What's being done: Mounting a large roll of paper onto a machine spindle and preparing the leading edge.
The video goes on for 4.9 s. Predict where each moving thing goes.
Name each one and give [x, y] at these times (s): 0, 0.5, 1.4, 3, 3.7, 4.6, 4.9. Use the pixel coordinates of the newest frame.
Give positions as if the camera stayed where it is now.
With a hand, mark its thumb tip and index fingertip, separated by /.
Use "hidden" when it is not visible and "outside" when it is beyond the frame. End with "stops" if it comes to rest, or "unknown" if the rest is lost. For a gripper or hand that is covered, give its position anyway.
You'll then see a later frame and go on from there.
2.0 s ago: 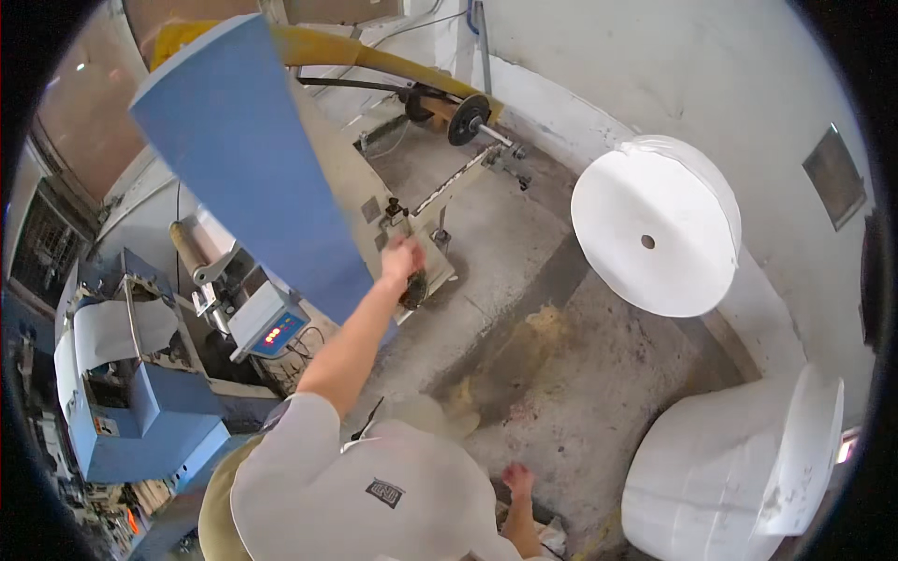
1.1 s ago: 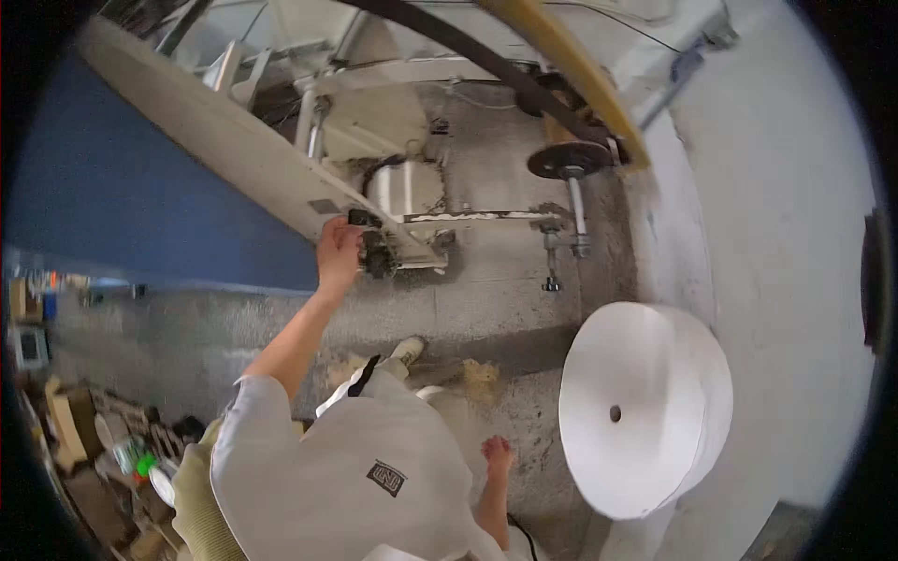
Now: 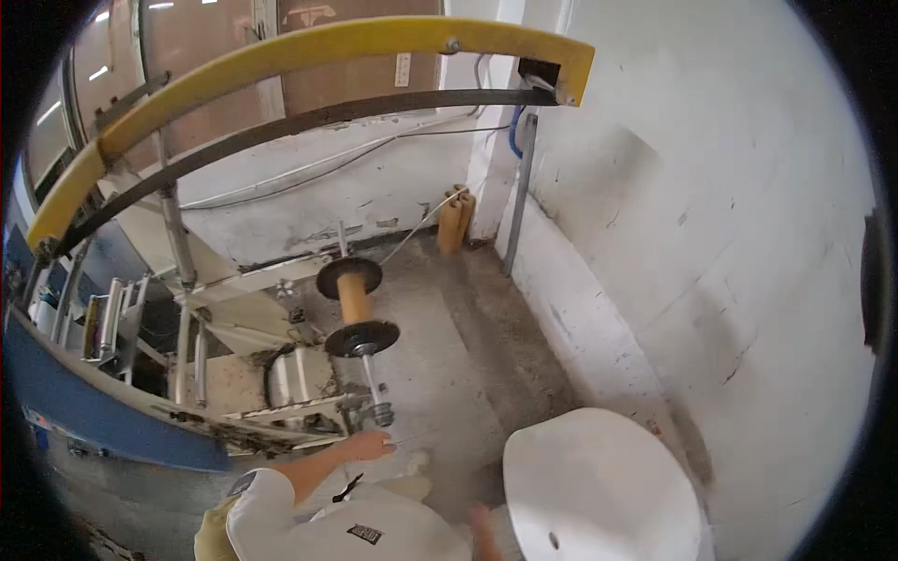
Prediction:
steel spindle shaft with fixed disc: [354, 302] [354, 302] [354, 302] [354, 302] [339, 292] [326, 294] [327, 299]
black removable flange disc: [348, 276] [348, 276] [348, 276] [348, 276] [334, 274] [321, 284] [322, 288]
small metal hex key: hidden hidden hidden hidden [401, 124] [340, 296] [344, 302]
left hand: [393, 451]/[385, 444] [457, 434]/[453, 430] [443, 344]/[436, 348] [405, 335]/[402, 343] [336, 316]/[339, 332] [350, 308]/[336, 320] [355, 312]/[338, 322]
right hand: [470, 503]/[466, 503] [501, 439]/[496, 442] [492, 377]/[494, 382] [401, 119]/[398, 119] [403, 123]/[402, 121] [346, 288]/[345, 292] [348, 294]/[345, 299]

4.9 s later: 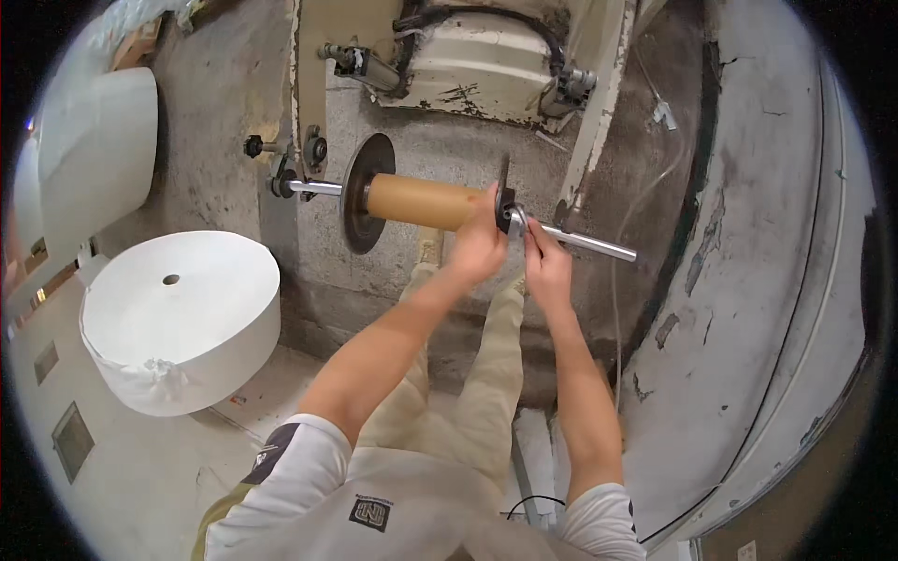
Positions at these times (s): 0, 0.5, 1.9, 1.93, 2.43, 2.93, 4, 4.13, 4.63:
steel spindle shaft with fixed disc: [449, 208] [446, 207] [429, 204] [428, 204] [438, 204] [439, 207] [436, 206] [432, 204] [410, 202]
black removable flange disc: [504, 203] [507, 197] [504, 197] [503, 196] [510, 194] [502, 194] [505, 191] [503, 190] [474, 212]
small metal hex key: [522, 216] [521, 216] [538, 205] [536, 201] [544, 183] [552, 229] [529, 195] [520, 190] [599, 204]
left hand: [496, 224]/[491, 179] [499, 228]/[492, 180] [504, 231]/[494, 184] [504, 231]/[494, 184] [504, 237]/[500, 189] [505, 229]/[496, 182] [508, 227]/[498, 181] [505, 233]/[497, 185] [394, 202]/[388, 188]
right hand: [530, 235]/[531, 220] [534, 241]/[534, 222] [554, 183]/[558, 181] [551, 178]/[555, 175] [535, 128]/[528, 119] [560, 254]/[560, 241] [558, 181]/[544, 179] [533, 171]/[527, 170] [596, 225]/[590, 225]

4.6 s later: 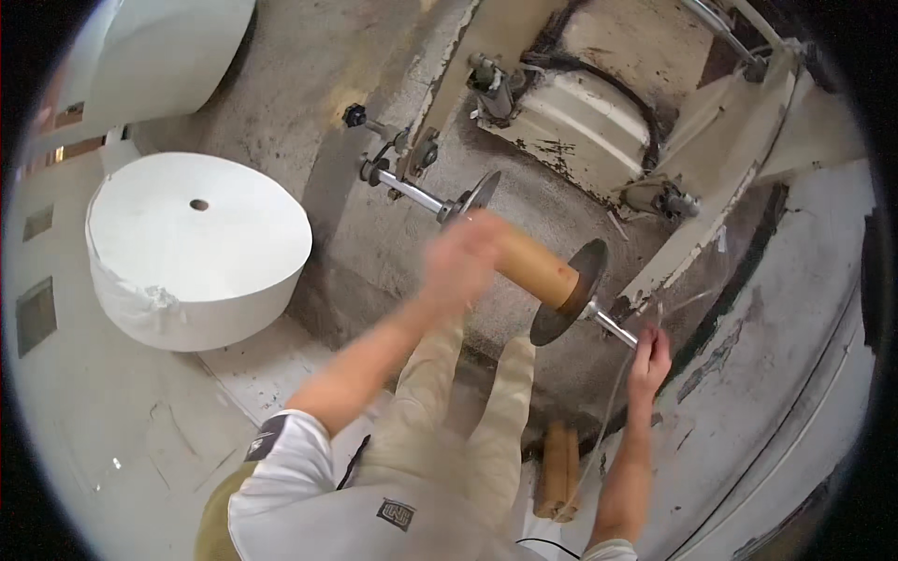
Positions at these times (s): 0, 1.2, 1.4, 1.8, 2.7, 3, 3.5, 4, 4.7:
steel spindle shaft with fixed disc: [516, 257] [553, 282] [534, 268] [525, 251] [526, 253] [542, 271] [536, 271] [541, 270] [536, 301]
black removable flange disc: [571, 292] [585, 306] [567, 293] [551, 265] [551, 267] [575, 289] [590, 303] [592, 302] [624, 402]
short brown cardboard core: [526, 264] [529, 265] [513, 258] [500, 241] [498, 239] [520, 256] [515, 255] [519, 251] [511, 274]
small metal hex key: [659, 317] [580, 405] [633, 474] outside hidden hidden hidden hidden hidden
left hand: [502, 251]/[498, 233] [561, 300]/[559, 276] [557, 285]/[551, 263] [533, 257]/[534, 233] [534, 271]/[523, 255] [565, 291]/[553, 271] [557, 316]/[569, 279] [557, 312]/[567, 288] [541, 340]/[563, 314]
right hand: [651, 333]/[645, 331] [573, 414]/[576, 411] [645, 490]/[650, 490] outside outside [612, 450]/[618, 442] [561, 371]/[580, 363] [568, 324]/[573, 330] [617, 427]/[610, 430]

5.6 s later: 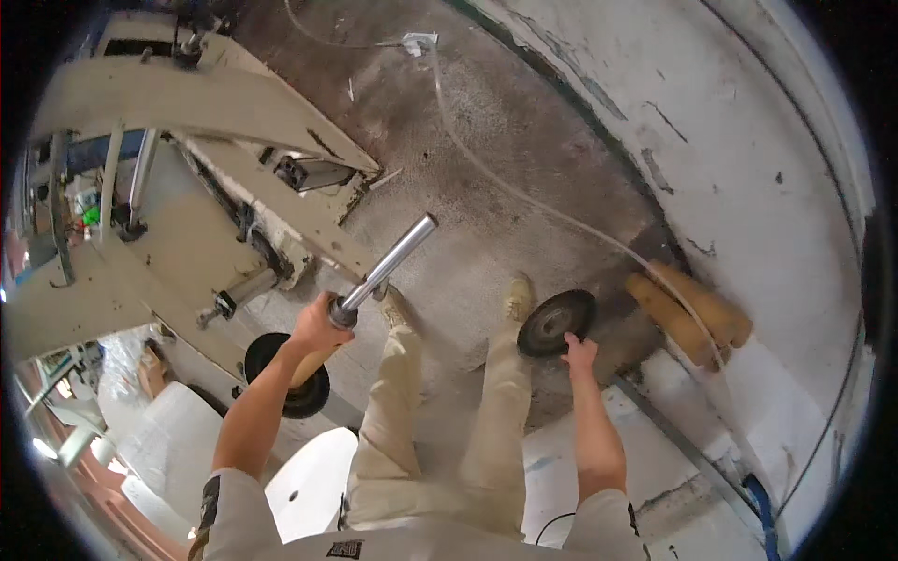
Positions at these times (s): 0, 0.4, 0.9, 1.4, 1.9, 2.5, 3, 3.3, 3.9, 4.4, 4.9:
steel spindle shaft with fixed disc: [326, 330] [327, 324] [334, 321] [330, 326] [338, 324] [368, 333] [357, 326] [345, 323] [309, 324] stops
black removable flange disc: [557, 324] [562, 241] [567, 231] stops
short brown cardboard core: [309, 362] [323, 354] [333, 350] [315, 338] [331, 320] [334, 334] [642, 152] [573, 278] [616, 374] [606, 364] [653, 262]
left hand: [350, 335]/[337, 298] [342, 337]/[324, 300] [344, 337]/[324, 301] [329, 371]/[302, 318] [311, 304]/[307, 288] [319, 351]/[326, 342] [316, 343]/[322, 337] [302, 327]/[308, 330] [433, 391]/[431, 378] [573, 357]/[557, 345] [394, 389]/[385, 375]
right hand: [567, 331]/[570, 335] [571, 262]/[571, 265] [563, 260]/[559, 264] [523, 313]/[522, 311] [410, 345]/[411, 324] [364, 330]/[379, 308] [682, 137]/[697, 130] [585, 268]/[650, 229] [611, 372]/[645, 382] [589, 375]/[597, 375] [645, 275]/[646, 280]

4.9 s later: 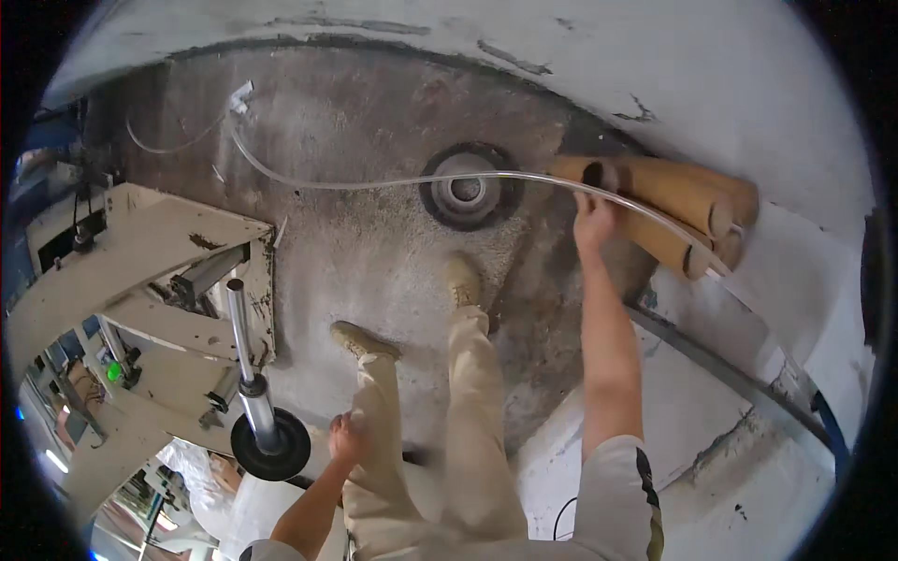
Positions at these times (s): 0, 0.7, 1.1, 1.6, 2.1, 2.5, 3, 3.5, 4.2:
large white paper roll: [316, 526] [316, 526] [316, 526] [316, 526] [316, 526] [316, 526] outside outside outside
short brown cardboard core: [584, 174] [610, 152] [630, 147] [630, 147] hidden hidden hidden hidden hidden
left hand: [367, 424]/[356, 414] [369, 429]/[359, 423] [389, 422]/[379, 415] [384, 467]/[387, 456] [419, 513]/[426, 506] outside outside outside outside
right hand: [585, 193]/[593, 196] [617, 177]/[639, 167] [557, 272]/[564, 265] [359, 381]/[361, 367] [320, 389]/[324, 384] [298, 490]/[298, 481] [284, 524]/[285, 522] outside outside

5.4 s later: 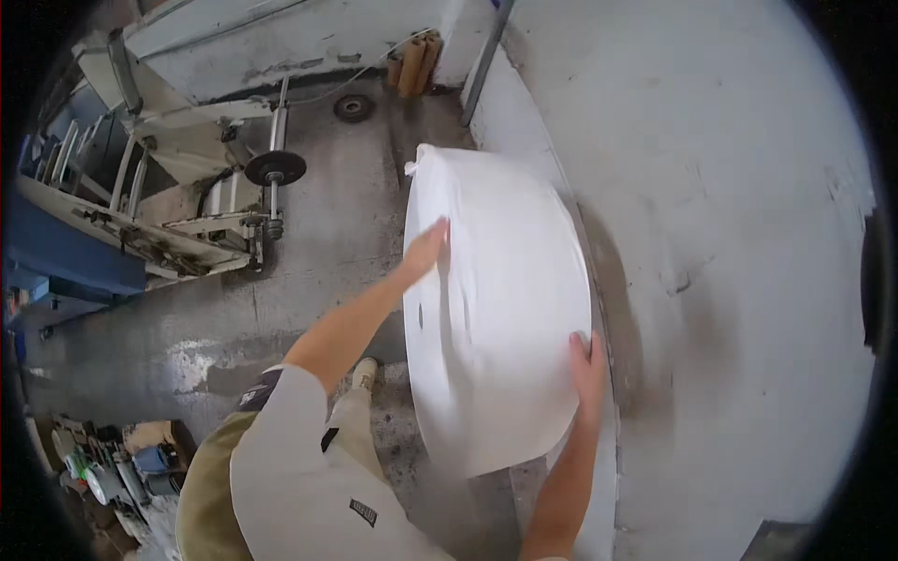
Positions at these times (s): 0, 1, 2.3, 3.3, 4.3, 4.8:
large white paper roll: [498, 309] [455, 176] [440, 142] [446, 131] [439, 129] [439, 129]
left hand: [445, 233]/[443, 242] [451, 229]/[424, 222] [522, 158]/[491, 170] [353, 142]/[349, 155] [293, 191]/[283, 198] [302, 203]/[296, 216]
right hand: [581, 340]/[586, 343] [520, 121]/[518, 130] [457, 44]/[455, 53] [472, 47]/[483, 52] [298, 139]/[301, 143] [279, 131]/[284, 136]

